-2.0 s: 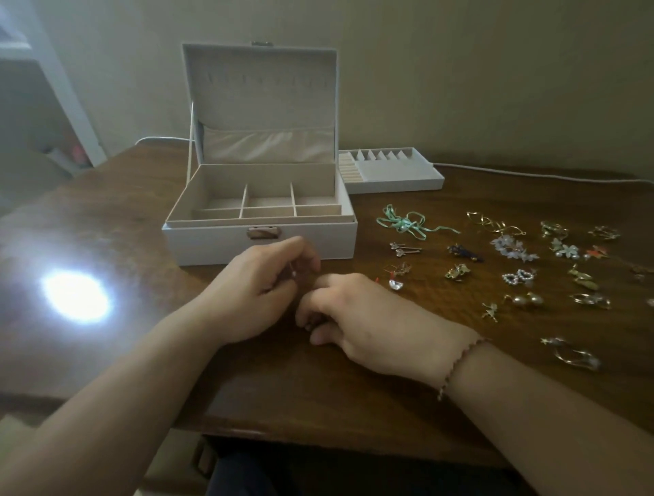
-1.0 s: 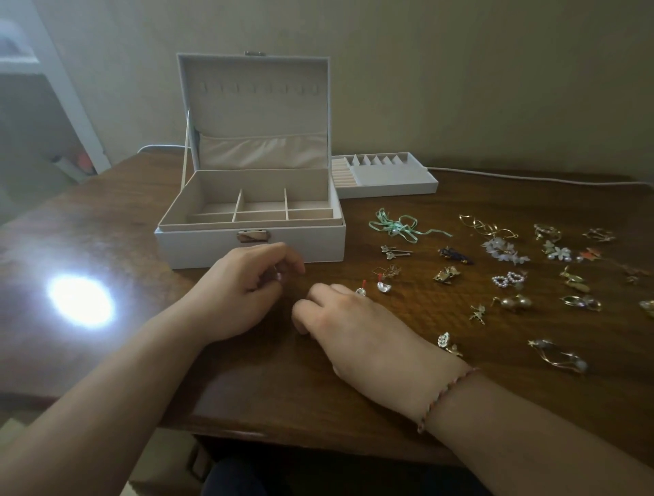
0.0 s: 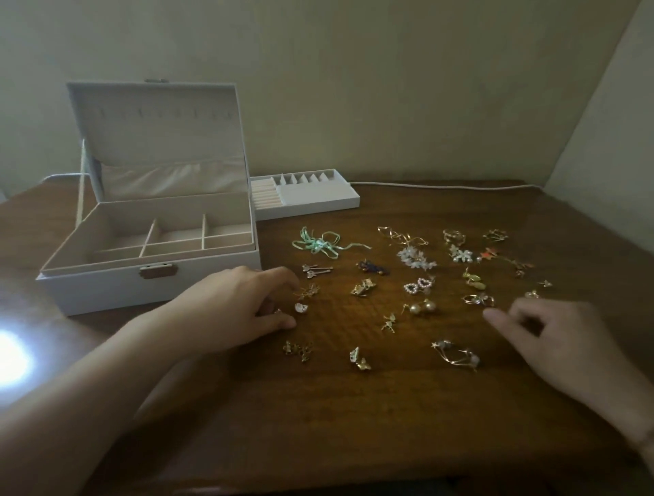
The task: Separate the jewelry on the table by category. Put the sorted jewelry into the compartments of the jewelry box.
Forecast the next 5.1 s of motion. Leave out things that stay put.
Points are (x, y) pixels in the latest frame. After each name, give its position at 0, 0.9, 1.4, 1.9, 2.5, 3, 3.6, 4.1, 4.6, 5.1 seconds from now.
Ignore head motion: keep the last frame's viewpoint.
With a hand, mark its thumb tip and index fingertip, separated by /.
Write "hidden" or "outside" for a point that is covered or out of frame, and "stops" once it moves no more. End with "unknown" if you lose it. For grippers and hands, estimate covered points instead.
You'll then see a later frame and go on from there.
mint green necklace: (320, 243) (320, 243) (320, 243) (312, 237) (120, 187) (117, 237) (117, 235) (120, 240) stops
gold link earrings: (403, 237) (403, 237) (403, 237) (403, 237) (403, 237) (403, 237) (403, 237) (403, 237) (388, 231) (396, 231)
crystal drop earring: (279, 311) (305, 311) (297, 315) stops
left hand: (298, 321)/(303, 286) (319, 320)/(323, 309) (255, 251)/(264, 245) (99, 218)/(107, 202) (86, 249)/(97, 194) (89, 247)/(97, 193) (91, 242)/(97, 194) (92, 229)/(96, 195) (77, 215)/(85, 205) (78, 214)/(87, 203)
right hand: (488, 314)/(514, 347) (479, 332)/(486, 344) (354, 245)/(350, 228) (308, 248)/(296, 244) (131, 185)/(120, 181) (154, 203)/(133, 202) (124, 201)/(118, 202) (270, 154)/(247, 145) (388, 240)/(386, 221) (395, 227)/(390, 220)

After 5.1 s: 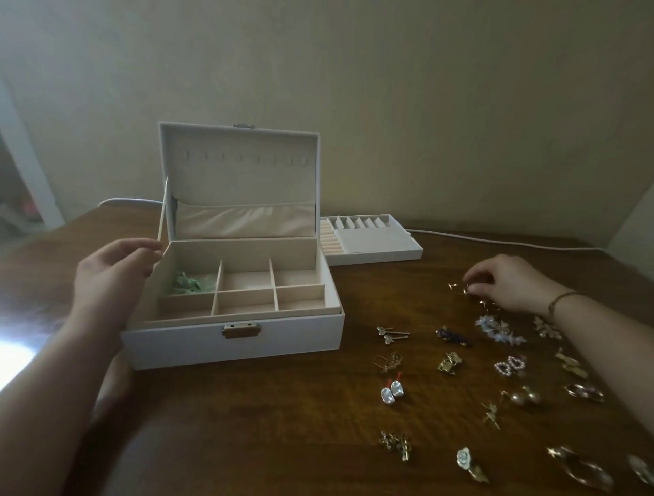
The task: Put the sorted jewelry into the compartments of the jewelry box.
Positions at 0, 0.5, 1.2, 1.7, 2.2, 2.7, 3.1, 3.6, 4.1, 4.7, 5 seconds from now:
gold link earrings: (470, 294) (463, 279) (241, 241) (241, 282) stops
gold hoop earrings: hidden hidden hidden hidden (537, 306) (523, 298) (448, 260) (278, 273) (286, 278) stops
left hand: (158, 256)/(168, 245) (155, 253)/(168, 244) (154, 250)/(165, 243) (155, 244)/(165, 239) (304, 310)/(300, 298) (307, 312)/(307, 308) (308, 325)/(315, 313) (300, 316)/(307, 315) (305, 320)/(312, 319) (297, 315)/(306, 313) (308, 311)/(307, 316)
right hand: (469, 289)/(460, 279) (452, 289)/(449, 274) (239, 249)/(237, 240) (303, 236)/(273, 236) (576, 279)/(556, 271) (515, 309)/(507, 297) (441, 268)/(438, 258) (281, 270)/(270, 268) (485, 236)/(470, 227) (566, 315)/(552, 305) (571, 305)/(560, 300)

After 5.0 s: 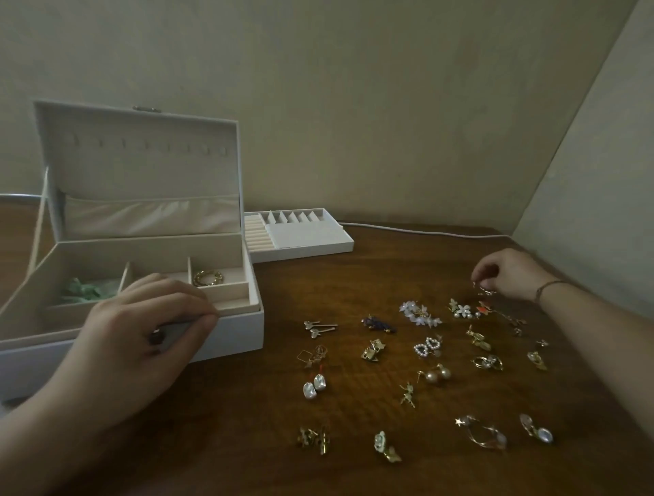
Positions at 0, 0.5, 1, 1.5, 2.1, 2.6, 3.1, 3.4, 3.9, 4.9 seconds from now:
thin gold hoop earrings: (482, 288) (298, 242) (231, 275) (230, 280) stops
silver stick earrings: (319, 328) (319, 328) (319, 328) (319, 328) (319, 328) (314, 329) (315, 330) (283, 252) (68, 319) (318, 307)
left hand: (215, 311)/(219, 316) (156, 275)/(161, 284) (139, 264)/(146, 274) (144, 265)/(147, 274) (145, 270)/(149, 278) (139, 268)/(145, 279) (89, 244)/(97, 255) outside outside (196, 302)/(190, 305)
right hand: (481, 286)/(471, 282) (299, 234)/(281, 235) (241, 256)/(215, 273) (246, 251)/(213, 268) (252, 247)/(238, 244) (317, 329)/(316, 325) (321, 325)/(315, 331) (290, 258)/(287, 271) (63, 315)/(56, 301) (321, 310)/(324, 304)

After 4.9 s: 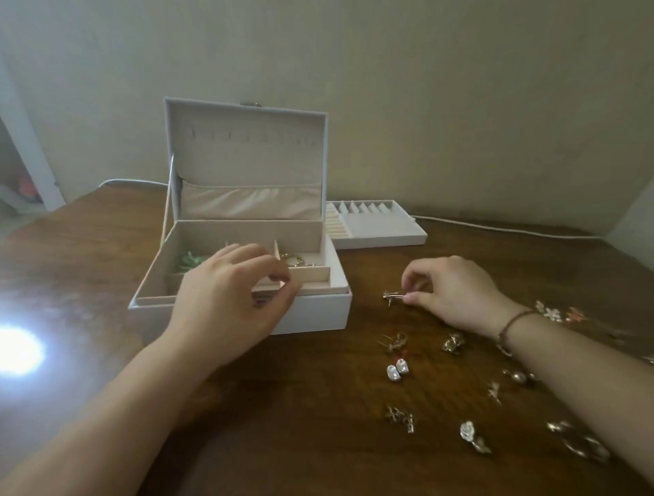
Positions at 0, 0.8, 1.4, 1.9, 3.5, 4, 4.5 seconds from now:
white jewelry box: (243, 258) (245, 260) (259, 257) (254, 263) stops
lavender flower earrings: (502, 313) (502, 313) (488, 305) (205, 274) hidden hidden (188, 314)
white flower earrings: (549, 311) (549, 311) (549, 311) (549, 311) (549, 311) (544, 310) (475, 264)
left hand: (298, 280)/(289, 282) (308, 290)/(303, 291) (323, 287)/(312, 278) (132, 213)/(151, 215) unknown
right hand: (398, 299)/(403, 293) (483, 303)/(464, 283) (480, 315)/(470, 302) (200, 280)/(188, 273) (557, 308)/(541, 289) (543, 318)/(521, 297) (484, 270)/(480, 261)

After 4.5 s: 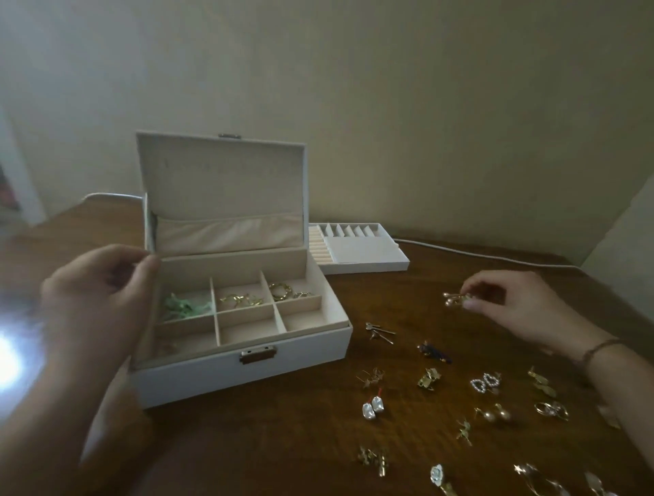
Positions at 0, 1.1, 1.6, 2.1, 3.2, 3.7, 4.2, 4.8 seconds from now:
white flower earrings: (455, 299) (251, 328) stops
orange dangling earrings: hidden hidden (552, 350) (549, 343) (293, 274) (231, 303) (282, 291) hidden
left hand: (152, 253)/(149, 258) (174, 268)/(180, 272) (220, 319)/(220, 302) (226, 318)/(227, 306) (202, 282)/(206, 281) (191, 276)/(199, 278) (195, 275)/(202, 280) (212, 293)/(218, 287)
right hand: (463, 306)/(459, 298) (310, 270)/(303, 273) (587, 336)/(566, 329) (540, 347)/(541, 346) (296, 270)/(286, 266) (233, 303)/(230, 298) (285, 288)/(277, 289) (428, 354)/(406, 333)

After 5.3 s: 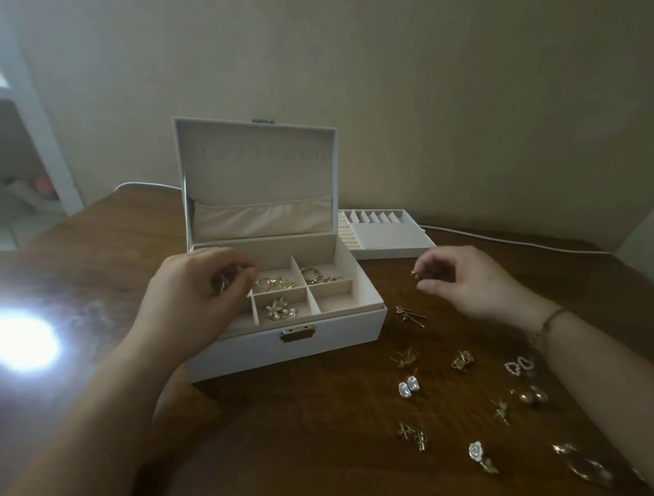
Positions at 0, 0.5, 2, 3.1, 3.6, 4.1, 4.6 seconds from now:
white jewelry tray with flap: (381, 232) (381, 232) (380, 231) (393, 273) (423, 262) (419, 271) (419, 272)
dark blue earrings: (419, 275) (345, 305) hidden hidden hidden hidden hidden
left hand: (249, 272)/(255, 270) (274, 296)/(270, 298) (248, 272)/(249, 267) (384, 307)/(390, 290) (399, 279)/(386, 223) (380, 306)/(377, 293) (380, 308)/(376, 290)
right hand: (416, 287)/(411, 279) (334, 298)/(333, 287) (355, 251)/(353, 245) (436, 252)/(436, 255) (420, 252)/(397, 240) (443, 301)/(432, 290) (426, 315)/(423, 318)

